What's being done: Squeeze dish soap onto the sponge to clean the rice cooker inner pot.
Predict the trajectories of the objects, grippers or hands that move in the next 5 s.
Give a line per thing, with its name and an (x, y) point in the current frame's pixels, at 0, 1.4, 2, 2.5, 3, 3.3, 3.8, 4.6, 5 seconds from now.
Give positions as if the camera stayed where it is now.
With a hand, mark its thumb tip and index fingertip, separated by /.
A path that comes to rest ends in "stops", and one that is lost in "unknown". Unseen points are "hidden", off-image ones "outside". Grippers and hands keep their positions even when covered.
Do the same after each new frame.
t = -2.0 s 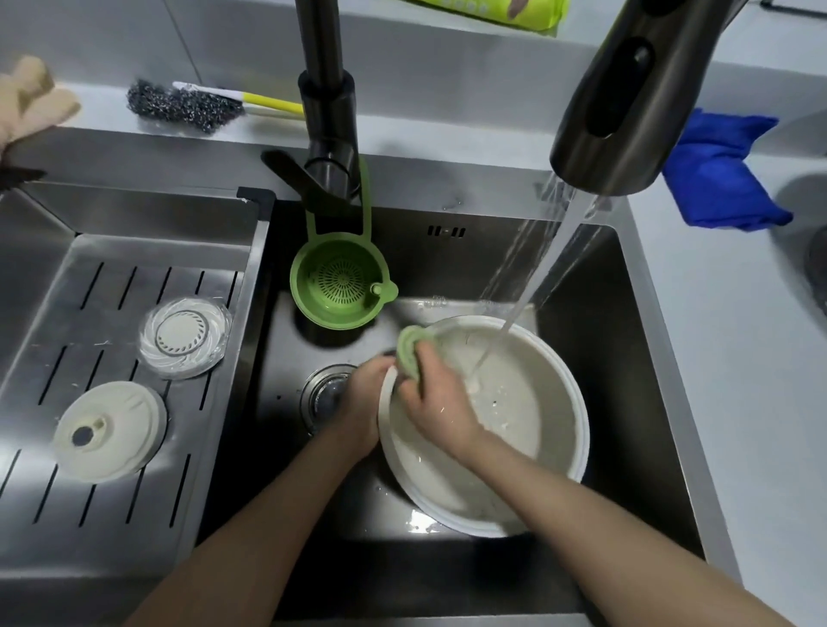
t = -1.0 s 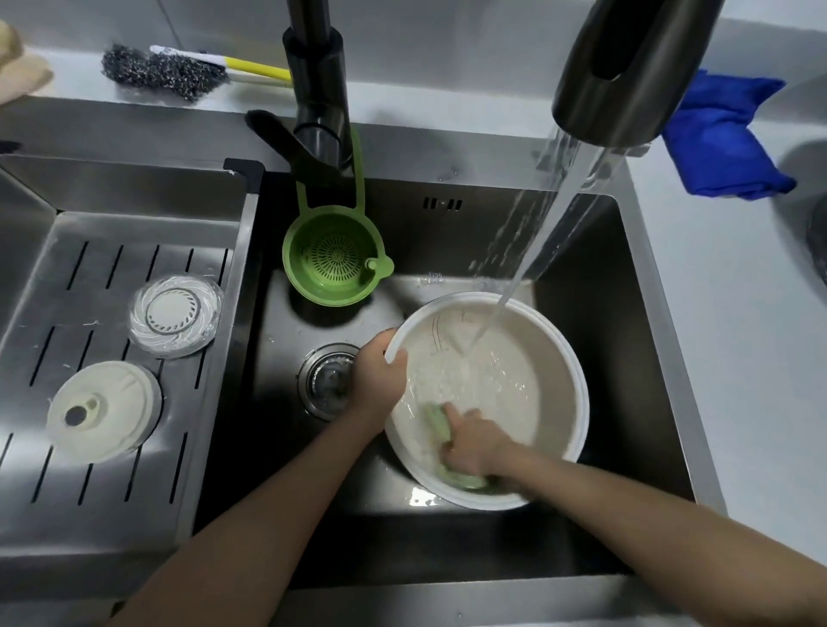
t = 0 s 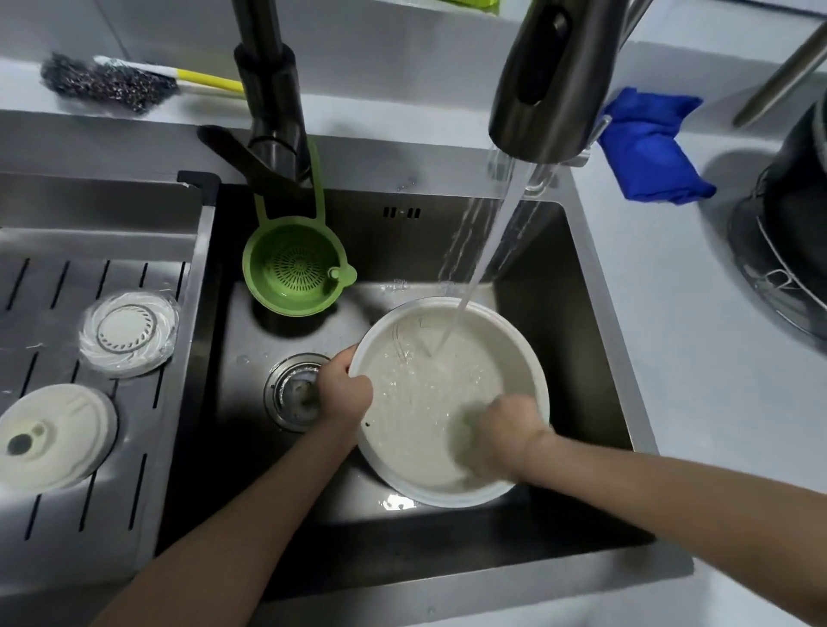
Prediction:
green sponge: (474, 437) (447, 303) (444, 459) (364, 382) (442, 363) (444, 362) (453, 393) (321, 401) (301, 427)
dark faucet lever: (235, 155) (235, 155) (235, 155) (235, 155) (235, 155) (226, 142) (227, 130) stops
left hand: (356, 388)/(372, 348) (361, 370)/(372, 349) (378, 352)/(382, 343) (354, 332)/(387, 352) (291, 213)/(305, 244) (261, 142)/(271, 186) (381, 290)/(361, 333) (346, 382)/(330, 359) (336, 349)/(324, 392)
right hand: (479, 431)/(486, 421) (436, 336)/(432, 332) (450, 455)/(453, 445) (363, 402)/(354, 378) (446, 380)/(441, 381) (454, 385)/(440, 380) (454, 403)/(450, 390) (275, 461)/(286, 442) (267, 471)/(280, 461)

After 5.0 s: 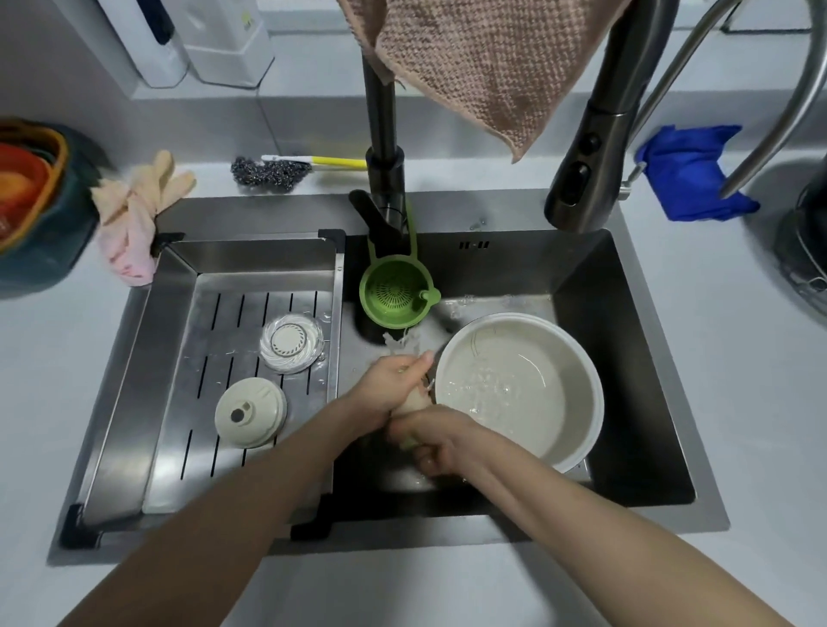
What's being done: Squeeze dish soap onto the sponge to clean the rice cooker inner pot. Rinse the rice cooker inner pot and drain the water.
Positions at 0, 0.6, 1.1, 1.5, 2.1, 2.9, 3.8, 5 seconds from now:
rice cooker inner pot, blue with white interior: (519, 394) (519, 394) (519, 394) (519, 394) (514, 396) (531, 400) (523, 383) (543, 343)
green sponge: (411, 408) (376, 372) (344, 338) (296, 223) (331, 217) stops
left hand: (432, 353)/(426, 383) (391, 375)/(397, 384) (344, 313)/(349, 306) (298, 250)/(295, 240) (430, 367)/(422, 371) (437, 407)/(441, 403) (428, 390)/(427, 395) (480, 276)/(471, 277)
right hand: (390, 438)/(401, 430) (416, 404)/(417, 394) (407, 350)/(411, 331) (443, 373)/(440, 377) (595, 411)/(599, 398) (579, 297)/(594, 317) (592, 305)/(597, 322) (615, 392)/(603, 372)

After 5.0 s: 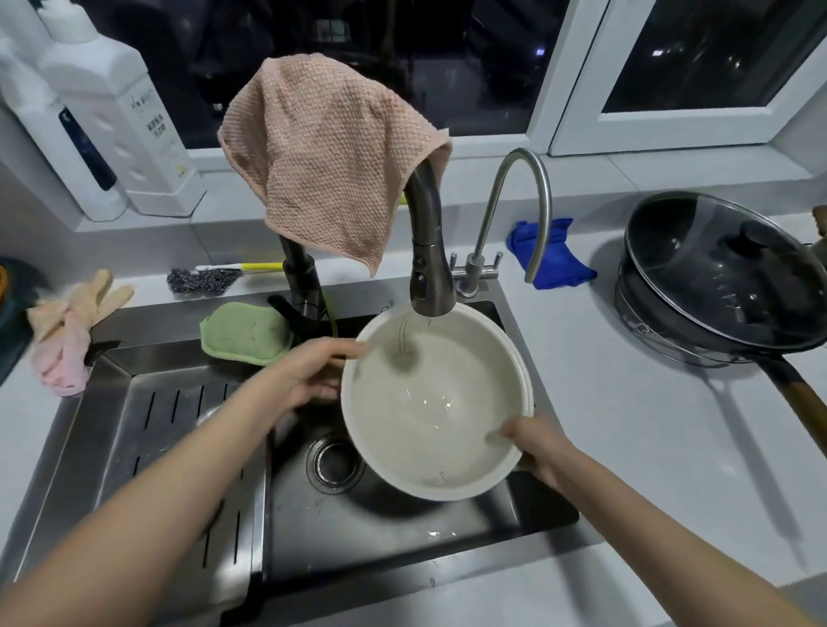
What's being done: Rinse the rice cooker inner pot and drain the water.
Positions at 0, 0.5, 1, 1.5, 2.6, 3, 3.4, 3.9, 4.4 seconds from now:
rice cooker inner pot, blue with white interior: (437, 401) (438, 385) (422, 382) (411, 382) (370, 370) (371, 365) (386, 381) (440, 372) (434, 367)
dark faucet lever: (286, 312) (286, 310) (291, 326) (294, 326) (284, 316) stops
left hand: (375, 353)/(372, 353) (278, 290)/(299, 316) (280, 312)/(301, 319) (277, 309)/(300, 319) (314, 375)/(281, 313) (312, 379)/(283, 318) (292, 410)/(314, 383) (492, 472)/(484, 460) (346, 472)/(367, 454)
right hand: (502, 434)/(493, 418) (502, 439)/(491, 422) (484, 438)/(473, 426) (474, 434)/(459, 420) (431, 393)/(422, 389) (425, 367)/(434, 380) (449, 368)/(456, 376) (518, 368)/(505, 363) (474, 415)/(480, 412)

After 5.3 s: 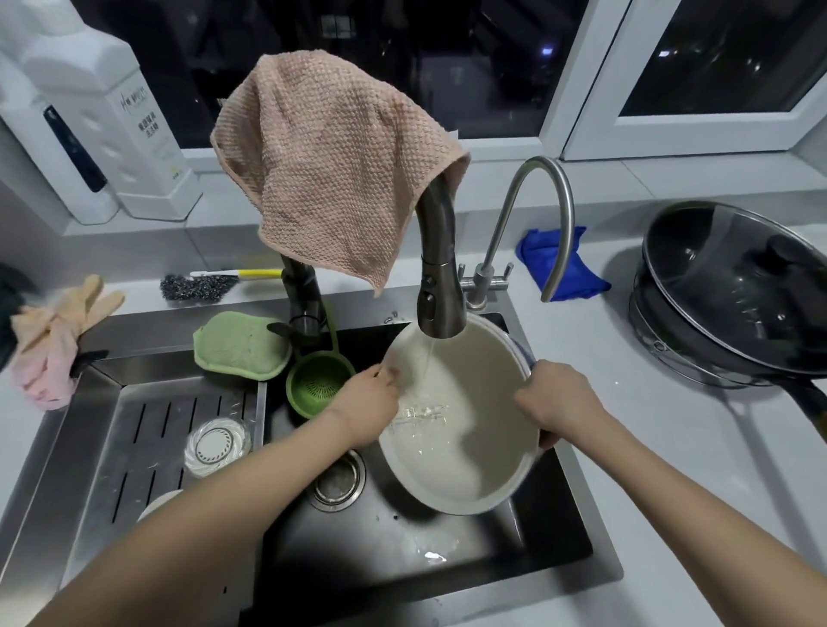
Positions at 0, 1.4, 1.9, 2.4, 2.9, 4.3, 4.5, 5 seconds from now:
rice cooker inner pot, blue with white interior: (460, 412) (431, 420) (438, 400) (449, 410) (458, 425) (429, 389) (436, 404) (431, 394)
left hand: (382, 406)/(386, 402) (440, 305)/(442, 279) (478, 478)/(460, 460) (340, 450)/(348, 460) (421, 478)/(397, 477) (462, 500)/(485, 450) (404, 478)/(406, 465) (460, 481)/(467, 477)
right hand: (527, 392)/(526, 401) (522, 431)/(509, 431) (520, 417)/(512, 380) (533, 422)/(520, 406) (531, 424)/(522, 418) (496, 428)/(486, 385) (505, 425)/(496, 390) (515, 412)/(500, 373)

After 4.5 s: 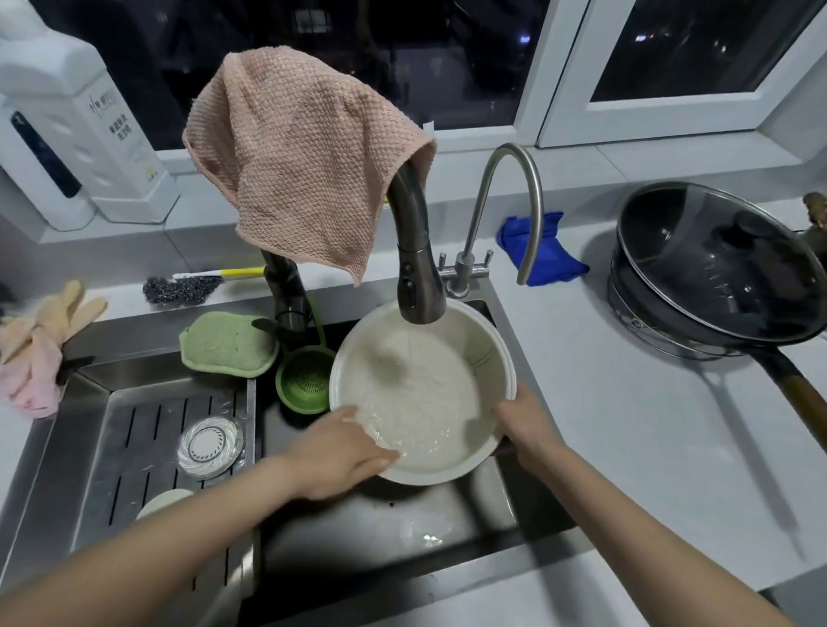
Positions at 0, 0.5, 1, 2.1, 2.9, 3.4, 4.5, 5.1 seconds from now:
rice cooker inner pot, blue with white interior: (423, 390) (417, 382) (425, 384) (425, 424) (399, 398) (410, 399) (405, 419) (421, 418)
left hand: (394, 463)/(396, 452) (448, 463)/(455, 460) (340, 366)/(343, 334) (373, 353)/(377, 338) (372, 337)/(361, 369) (370, 335)/(386, 359) (332, 396)/(350, 397) (281, 353)/(281, 380)
right hand: (489, 407)/(480, 374) (499, 394)/(483, 358) (481, 441)/(473, 426) (479, 479)/(468, 514) (488, 347)/(486, 380) (481, 379)/(477, 401) (475, 447)/(473, 481) (497, 466)/(484, 453)

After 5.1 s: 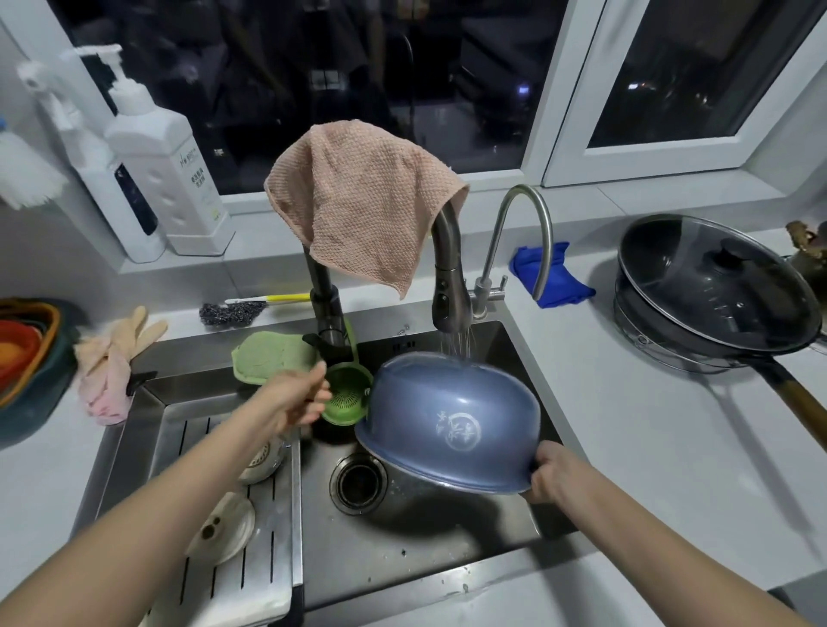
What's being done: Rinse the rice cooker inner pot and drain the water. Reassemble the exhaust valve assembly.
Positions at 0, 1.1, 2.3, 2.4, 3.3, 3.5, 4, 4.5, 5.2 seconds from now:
rice cooker inner pot, blue with white interior: (448, 424) (359, 474) (20, 508) (13, 508) outside stops
cream exhaust valve base with spout: (221, 527) (221, 527) (221, 527) (221, 527) (221, 527) (221, 527) (230, 523) (230, 520) (289, 433)
white vented exhaust valve cap: (264, 460) (264, 460) (264, 460) (264, 460) (264, 460) (264, 460) (247, 454) (238, 448) (385, 423)
left hand: (326, 363)/(327, 386) (249, 407)/(274, 431) outside outside outside (138, 497)/(167, 472) (251, 548)/(223, 485) (248, 535)/(220, 486) (276, 398)/(314, 430)
right hand: (521, 466)/(508, 455) (439, 436)/(423, 436) (108, 605)/(69, 621) (103, 604)/(66, 616) (172, 505)/(162, 496) (234, 500)/(241, 483) (253, 473)/(231, 443) (229, 478)/(228, 424) (345, 433)/(368, 401)

